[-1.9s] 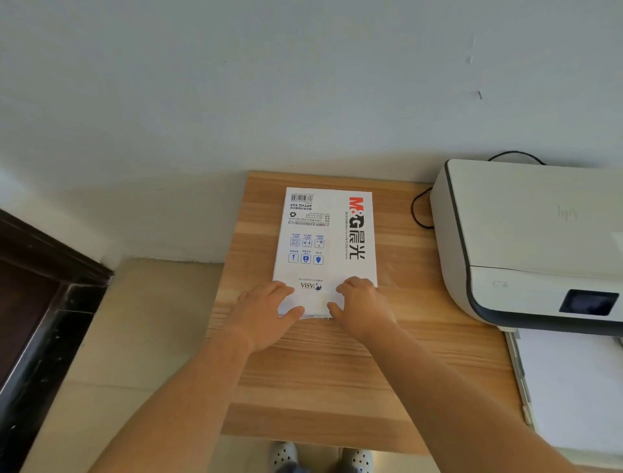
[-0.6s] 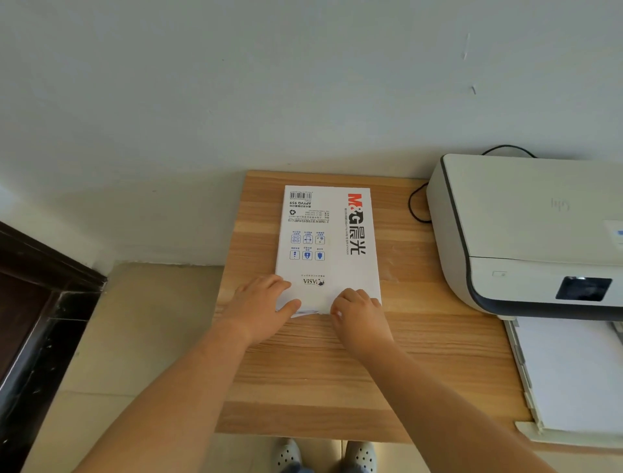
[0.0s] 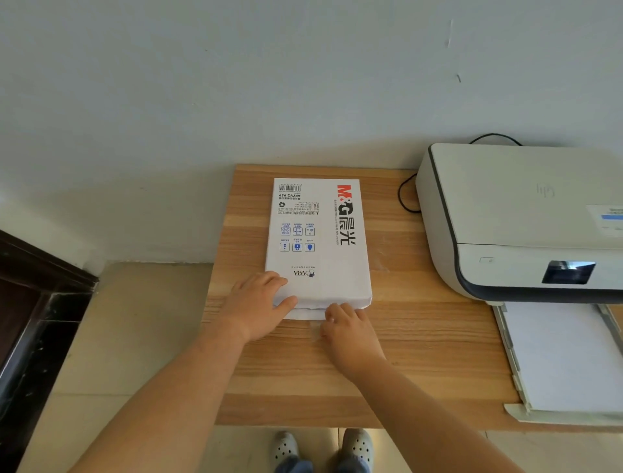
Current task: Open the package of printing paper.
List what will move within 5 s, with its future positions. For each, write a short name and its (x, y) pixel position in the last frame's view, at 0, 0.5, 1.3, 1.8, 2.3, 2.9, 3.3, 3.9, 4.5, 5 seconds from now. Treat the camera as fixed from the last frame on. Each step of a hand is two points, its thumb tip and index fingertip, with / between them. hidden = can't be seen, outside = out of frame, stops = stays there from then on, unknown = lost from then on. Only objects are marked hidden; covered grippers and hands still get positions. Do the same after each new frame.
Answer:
left hand: (295, 295)/(287, 276) (294, 297)/(286, 274) (299, 295)/(291, 270) (298, 299)/(290, 272) (298, 303)/(299, 264) (296, 310)/(303, 270) (299, 300)/(299, 279) (302, 292)/(297, 289) (306, 282)/(299, 278) (303, 280)/(297, 273)
right hand: (334, 346)/(332, 347) (326, 340)/(334, 349) (343, 308)/(349, 292) (341, 300)/(349, 265) (348, 301)/(353, 266) (345, 302)/(349, 269) (343, 303)/(347, 269) (338, 317)/(336, 271) (338, 306)/(339, 284) (342, 303)/(349, 269)

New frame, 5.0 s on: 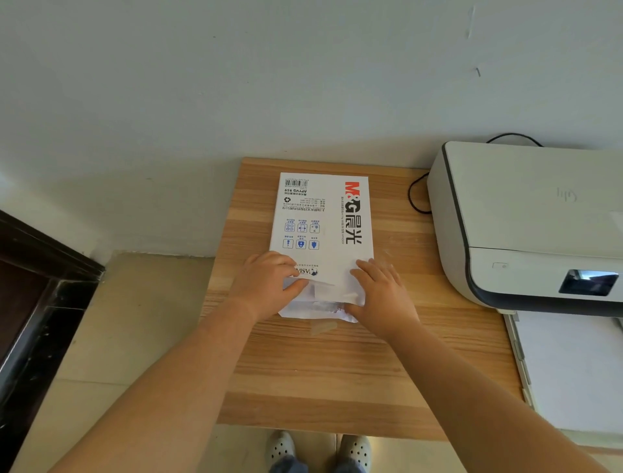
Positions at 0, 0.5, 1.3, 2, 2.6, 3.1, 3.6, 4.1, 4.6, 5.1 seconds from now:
left hand: (304, 278)/(299, 271) (307, 274)/(297, 255) (278, 284)/(264, 282) (307, 301)/(303, 293) (312, 296)/(307, 293) (301, 305)/(297, 301) (307, 296)/(302, 288) (291, 309)/(293, 306) (277, 312)/(287, 310) (280, 303)/(291, 306)
right hand: (344, 304)/(353, 269) (342, 289)/(355, 256) (337, 276)/(348, 249) (337, 278)/(349, 250) (336, 279)/(349, 251) (327, 272)/(346, 249) (327, 264)/(350, 241) stops

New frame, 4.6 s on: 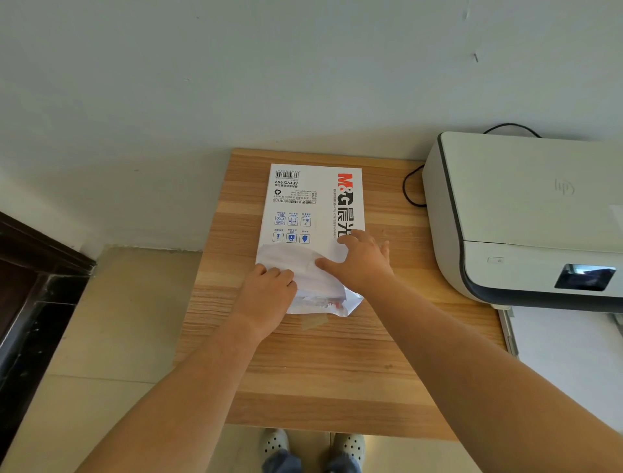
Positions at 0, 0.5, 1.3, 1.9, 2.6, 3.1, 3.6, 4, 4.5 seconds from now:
left hand: (266, 308)/(275, 305) (268, 298)/(280, 301) (270, 311)/(286, 298) (269, 314)/(285, 304) (267, 322)/(286, 305) (269, 325)/(286, 308) (269, 325)/(285, 309) (268, 327)/(286, 308) (271, 325)/(288, 304)
right hand: (317, 257)/(340, 234) (317, 259)/(337, 236) (335, 285)/(335, 246) (338, 281)/(340, 243) (346, 304)/(349, 259) (356, 304)/(366, 265) (358, 312)/(368, 274) (363, 304)/(379, 261) (347, 295)/(358, 259)

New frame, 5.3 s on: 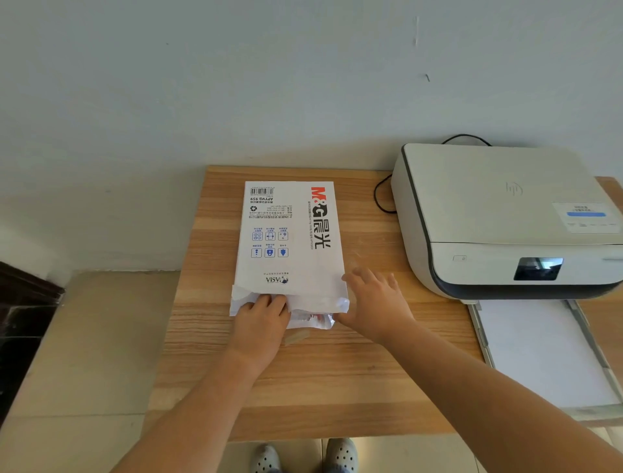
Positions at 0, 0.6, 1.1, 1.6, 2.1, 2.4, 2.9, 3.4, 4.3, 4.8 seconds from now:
white sheet of printing paper: hidden (309, 326) (302, 330) (289, 329) (290, 333) (291, 333) (294, 333) (295, 337) (294, 350) (294, 350)
left hand: (261, 335)/(277, 320) (260, 346)/(279, 331) (278, 333)/(269, 337) (241, 326)/(231, 339) (238, 322)/(230, 331) (239, 323)/(230, 323) (239, 358)/(241, 339) (226, 361)/(239, 359) (248, 396)/(249, 361) (250, 392)/(248, 349)
right hand: (332, 312)/(342, 272) (338, 323)/(359, 311) (335, 325)/(344, 334) (338, 328)/(337, 333) (342, 328)/(341, 342) (341, 324)/(352, 324) (352, 347)/(345, 334) (347, 349)/(343, 348) (338, 393)/(337, 350) (329, 374)/(339, 346)

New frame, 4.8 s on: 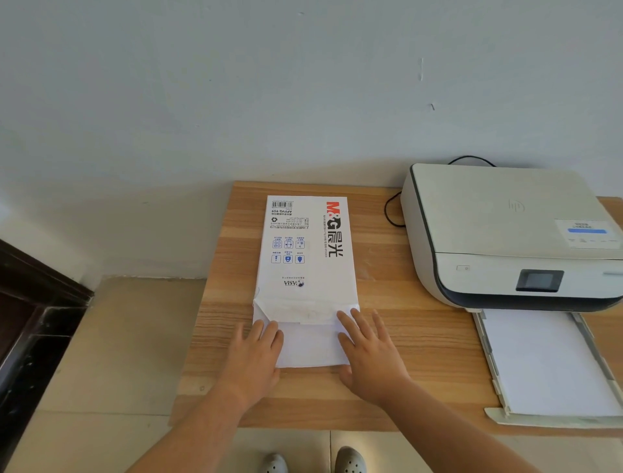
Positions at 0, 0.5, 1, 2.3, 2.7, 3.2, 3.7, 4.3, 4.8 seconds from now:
white sheet of printing paper: (309, 346) (309, 346) (307, 353) (308, 355) (307, 356) (306, 358) (306, 358) (302, 368) (307, 377)
left hand: (268, 382)/(267, 344) (270, 372)/(269, 350) (268, 385)/(266, 363) (272, 338)/(256, 324) (263, 337)/(256, 318) (259, 336)/(263, 318) (270, 337)/(267, 323) (259, 354)/(257, 333) (259, 375)/(254, 350)
right hand: (340, 369)/(350, 345) (345, 366)/(351, 349) (342, 392)/(341, 365) (352, 342)/(347, 341) (355, 342)/(351, 338) (355, 343)/(345, 335) (350, 345)/(344, 336) (349, 372)/(349, 350) (360, 384)/(358, 358)

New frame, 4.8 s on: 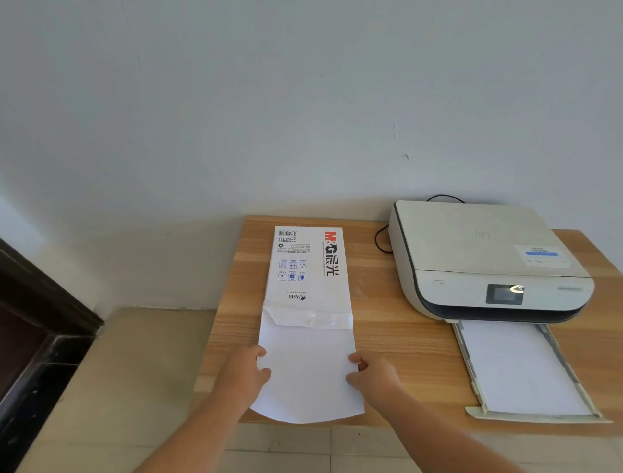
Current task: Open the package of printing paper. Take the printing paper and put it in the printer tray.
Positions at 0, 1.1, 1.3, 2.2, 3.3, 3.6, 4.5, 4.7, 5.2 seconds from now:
white sheet of printing paper: (308, 371) (304, 382) (304, 385) (301, 397) (347, 310) (381, 314) (486, 308) (499, 301) (537, 297)
left hand: (268, 366)/(264, 348) (262, 387)/(257, 363) (261, 391)/(256, 365) (250, 396)/(249, 370) (294, 327)/(293, 307) (327, 329)/(324, 309) (441, 325)/(434, 305) (452, 315)/(444, 296) (489, 309)/(483, 290)
right hand: (352, 376)/(352, 357) (352, 399)/(352, 375) (352, 403)/(352, 377) (358, 409)/(354, 376) (404, 341)/(406, 312) (441, 344)/(438, 315) (548, 331)/(535, 304) (562, 328)/(549, 299) (597, 325)/(584, 299)

